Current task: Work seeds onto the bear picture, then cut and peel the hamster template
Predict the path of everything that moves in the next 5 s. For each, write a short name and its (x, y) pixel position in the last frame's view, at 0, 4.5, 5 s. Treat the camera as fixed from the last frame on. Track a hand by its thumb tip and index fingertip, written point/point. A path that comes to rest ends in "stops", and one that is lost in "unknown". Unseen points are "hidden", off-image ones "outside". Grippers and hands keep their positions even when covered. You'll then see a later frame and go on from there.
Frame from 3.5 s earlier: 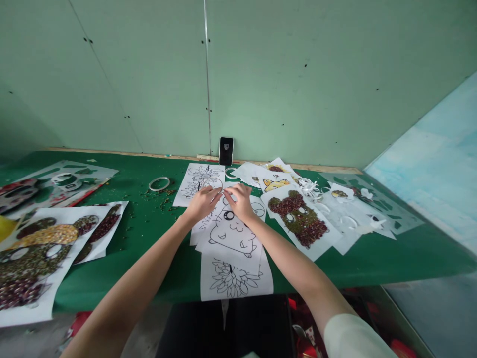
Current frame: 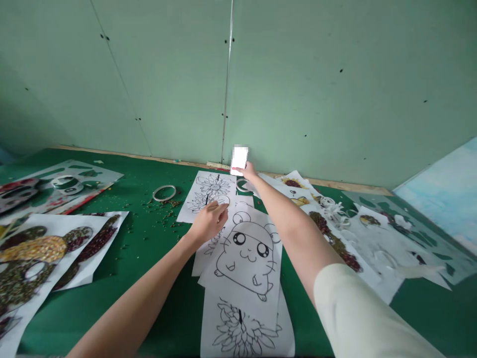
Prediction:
thin white tape roll: (223, 203) (245, 206) (248, 204)
right hand: (234, 168)/(240, 165) (253, 210)/(261, 222) (253, 209)/(260, 220)

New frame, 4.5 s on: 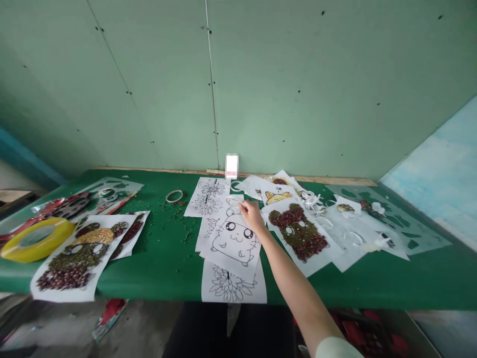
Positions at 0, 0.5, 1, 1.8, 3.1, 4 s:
hamster outline drawing sheet: (236, 239) (236, 237) (235, 239) (238, 236) (231, 222) (232, 219)
thin white tape roll: (233, 202) (236, 201) (234, 202) (234, 200) (220, 200) (205, 202)
right hand: (239, 204)/(246, 213) (240, 203)/(246, 212) (238, 204)/(247, 214) (241, 203)/(245, 212) (222, 204)/(221, 207) (226, 173)/(236, 172)

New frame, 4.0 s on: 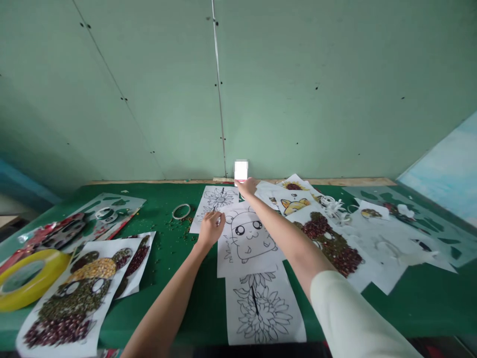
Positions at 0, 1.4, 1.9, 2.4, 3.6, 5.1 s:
thin white tape roll: (218, 218) (230, 213) (230, 214) (229, 219) (224, 220) (217, 218)
left hand: (223, 215)/(222, 224) (234, 222)/(236, 225) (231, 222)/(236, 224) (233, 221)/(235, 224) (230, 219)/(230, 219) (222, 216)/(222, 212)
right hand: (236, 181)/(246, 179) (246, 214)/(241, 211) (251, 219)/(249, 220) (256, 208)/(258, 214) (256, 209)/(259, 214) (262, 209)/(260, 212)

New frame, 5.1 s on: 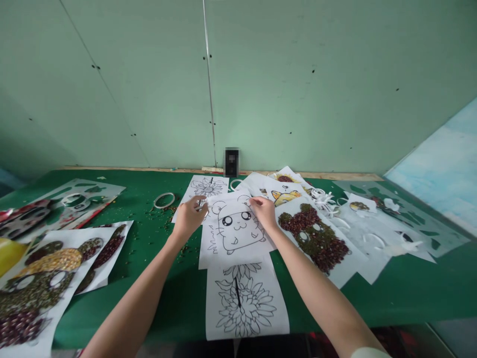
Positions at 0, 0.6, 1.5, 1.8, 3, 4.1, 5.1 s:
thin white tape roll: (201, 207) (202, 215) (204, 216) (205, 217) (205, 217) (205, 216) (204, 211)
right hand: (250, 200)/(249, 203) (250, 203)/(250, 206) (251, 210)/(250, 211) (251, 210)/(250, 212) (251, 210)/(251, 212) (248, 207)/(252, 211) (246, 209)/(251, 212)

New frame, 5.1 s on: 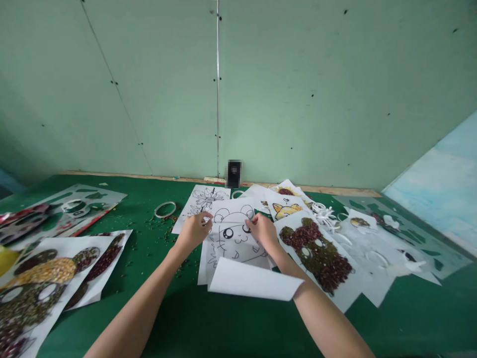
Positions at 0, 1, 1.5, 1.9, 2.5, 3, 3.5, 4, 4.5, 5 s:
left hand: (210, 222)/(213, 220) (210, 218)/(213, 219) (212, 217)/(213, 216) (215, 212)/(213, 214) (215, 210)/(213, 211) stops
right hand: (247, 221)/(252, 224) (250, 223)/(252, 224) (243, 227)/(251, 222) (243, 227)/(252, 222) (244, 227)/(251, 222) (249, 236)/(244, 231) stops

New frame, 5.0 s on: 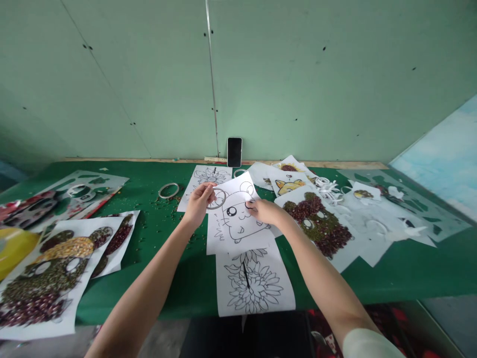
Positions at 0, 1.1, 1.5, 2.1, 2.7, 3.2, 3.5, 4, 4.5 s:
thin white tape roll: (217, 198) (217, 197) (208, 188) (214, 191) (210, 200) (205, 202) (206, 203) (210, 202) (210, 201)
left hand: (213, 185)/(215, 188) (212, 184)/(214, 186) (199, 177)/(200, 180) (203, 183)/(205, 179) (209, 186)/(210, 185) (212, 190)/(214, 184) (212, 194)/(215, 195) (216, 202)/(221, 200) (217, 199)/(218, 201)
right hand: (250, 210)/(246, 207) (250, 210)/(246, 208) (246, 210)/(246, 209) (234, 198)/(227, 202) (246, 188)/(249, 201) (247, 191)/(248, 201) (248, 190)/(251, 200) stops

